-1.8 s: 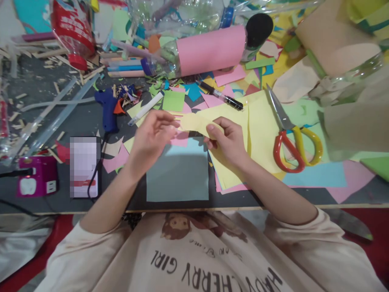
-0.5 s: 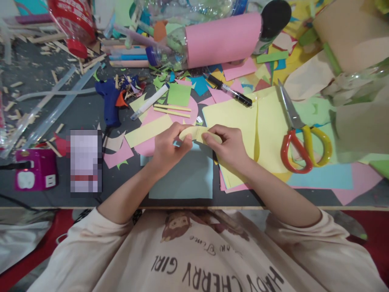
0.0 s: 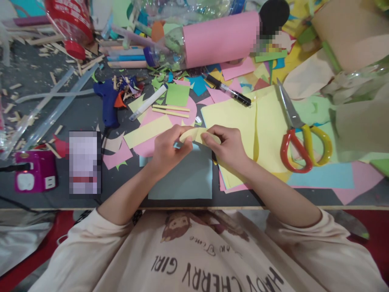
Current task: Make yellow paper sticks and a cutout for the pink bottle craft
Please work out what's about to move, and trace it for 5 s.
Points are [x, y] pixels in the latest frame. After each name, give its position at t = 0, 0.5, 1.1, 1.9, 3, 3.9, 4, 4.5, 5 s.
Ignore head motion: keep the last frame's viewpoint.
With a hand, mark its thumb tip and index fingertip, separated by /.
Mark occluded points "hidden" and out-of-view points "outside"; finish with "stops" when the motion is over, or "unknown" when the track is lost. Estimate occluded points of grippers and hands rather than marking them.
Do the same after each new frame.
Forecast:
yellow rounded paper cutout: [199, 135] [198, 135] [204, 141] [192, 129] [196, 145] [188, 140] [188, 140] [187, 141] [193, 141]
left hand: [194, 137]/[193, 133] [180, 128]/[190, 133] [195, 136]/[194, 141] [182, 126]/[175, 133] [203, 140]/[193, 145] [199, 138]/[193, 143] [199, 139]/[191, 143] [199, 137]/[191, 142] [204, 142]/[194, 147]
right hand: [202, 133]/[207, 144] [201, 132]/[206, 143] [201, 138]/[199, 147] [211, 125]/[211, 132] [196, 141]/[199, 144] [194, 146]/[200, 150] [194, 146]/[200, 150] [194, 145]/[201, 149] [199, 140]/[203, 140]

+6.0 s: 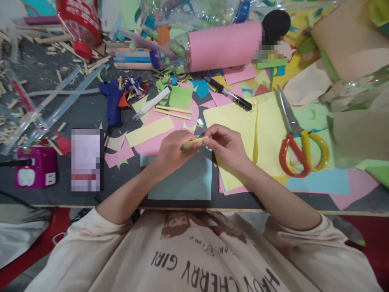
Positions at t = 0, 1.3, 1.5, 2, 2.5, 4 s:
yellow rounded paper cutout: [194, 142] [215, 126] [216, 124] [209, 116] [210, 117] [224, 108]
wide yellow paper strip: [150, 131] [150, 131] [150, 131] [150, 131] [163, 124] hidden
left hand: [208, 145]/[195, 150] [198, 142]/[201, 130] [195, 142]/[197, 122] [194, 141]/[197, 130] [194, 142]/[199, 134] [146, 103]/[173, 104]
right hand: [201, 140]/[204, 143] [211, 125]/[215, 126] [210, 120]/[210, 122] [204, 114]/[205, 119] [206, 116]/[205, 122] [223, 100]/[224, 106]

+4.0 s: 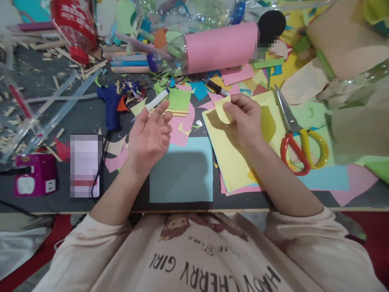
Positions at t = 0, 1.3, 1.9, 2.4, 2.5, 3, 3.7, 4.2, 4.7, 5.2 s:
yellow rounded paper cutout: [222, 109] [199, 143] [198, 143] [199, 143] [199, 143] [198, 140] [200, 137] [199, 139] stops
left hand: [145, 107]/[172, 106] [200, 133]/[196, 137] [200, 133]/[195, 139] [199, 134]/[195, 139] [199, 135]/[195, 139] [194, 128]/[189, 135] [190, 121]/[184, 133] [198, 132]/[192, 139] [197, 136]/[198, 127] [200, 138]/[197, 132]
right hand: [222, 101]/[223, 107] [201, 134]/[203, 138] [199, 134]/[202, 138] [200, 134]/[202, 139] [200, 134]/[202, 139] [201, 132]/[204, 137] [205, 129]/[208, 133] [198, 141]/[202, 130] [199, 141]/[200, 126] [201, 138]/[200, 135]

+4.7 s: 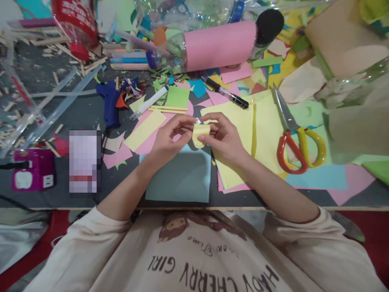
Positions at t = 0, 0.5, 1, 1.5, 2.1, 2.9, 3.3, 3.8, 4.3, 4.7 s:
left hand: [195, 133]/[196, 124] [198, 135]/[195, 129] [194, 130]/[189, 132] [197, 131]/[192, 133] [200, 132]/[190, 136] [192, 131]/[186, 140] stops
right hand: [196, 138]/[198, 123] [198, 134]/[198, 132] [205, 130]/[198, 119] [195, 136]/[197, 132] [195, 134]/[198, 133] [196, 134]/[200, 134] [195, 135]/[203, 143] [190, 140]/[203, 145] stops

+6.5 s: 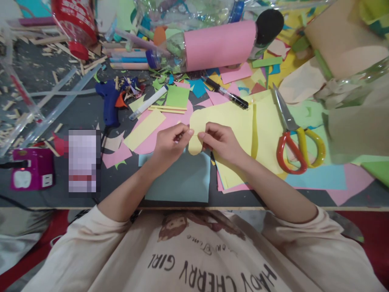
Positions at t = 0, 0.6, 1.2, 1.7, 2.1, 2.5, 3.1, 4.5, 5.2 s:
yellow rounded paper cutout: [196, 133] [195, 132] [195, 131] [198, 135] [195, 132] [194, 131] [197, 127] [196, 125] [199, 127]
left hand: [191, 130]/[184, 142] [190, 129]/[183, 139] [192, 131]/[184, 141] [193, 133]/[186, 143] [188, 127]/[184, 141] [189, 130]/[182, 139] [194, 132]/[190, 131] [193, 128]/[186, 128] [198, 134]/[197, 133]
right hand: [195, 134]/[206, 142] [199, 128]/[203, 139] [196, 134]/[203, 141] [198, 135]/[200, 141] [194, 135]/[204, 141] [196, 134]/[202, 141] [198, 132]/[207, 138] [197, 133]/[206, 140] [201, 127]/[207, 141]

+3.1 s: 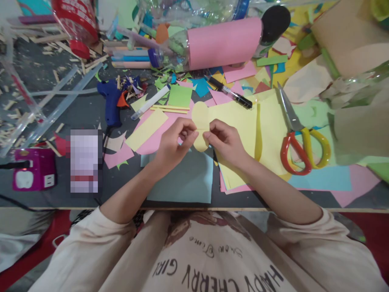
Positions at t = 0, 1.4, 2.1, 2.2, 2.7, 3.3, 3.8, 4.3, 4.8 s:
yellow rounded paper cutout: [201, 127] [200, 125] [203, 127] [202, 127] [201, 129] [199, 137] [200, 136] [201, 135] [204, 143]
left hand: [198, 132]/[193, 131] [197, 128]/[189, 128] [202, 135]/[200, 133] [201, 133]/[199, 132] [201, 134]/[196, 134] [202, 136]/[191, 124] [201, 135]/[194, 141] [202, 135]/[190, 145] [209, 144]/[189, 151]
right hand: [202, 132]/[211, 138] [201, 133]/[209, 140] [205, 128]/[211, 141] [206, 128]/[210, 142] [203, 130]/[216, 147] [202, 143]/[204, 133] [206, 127]/[212, 136] [206, 127]/[213, 137] [207, 128]/[217, 138]

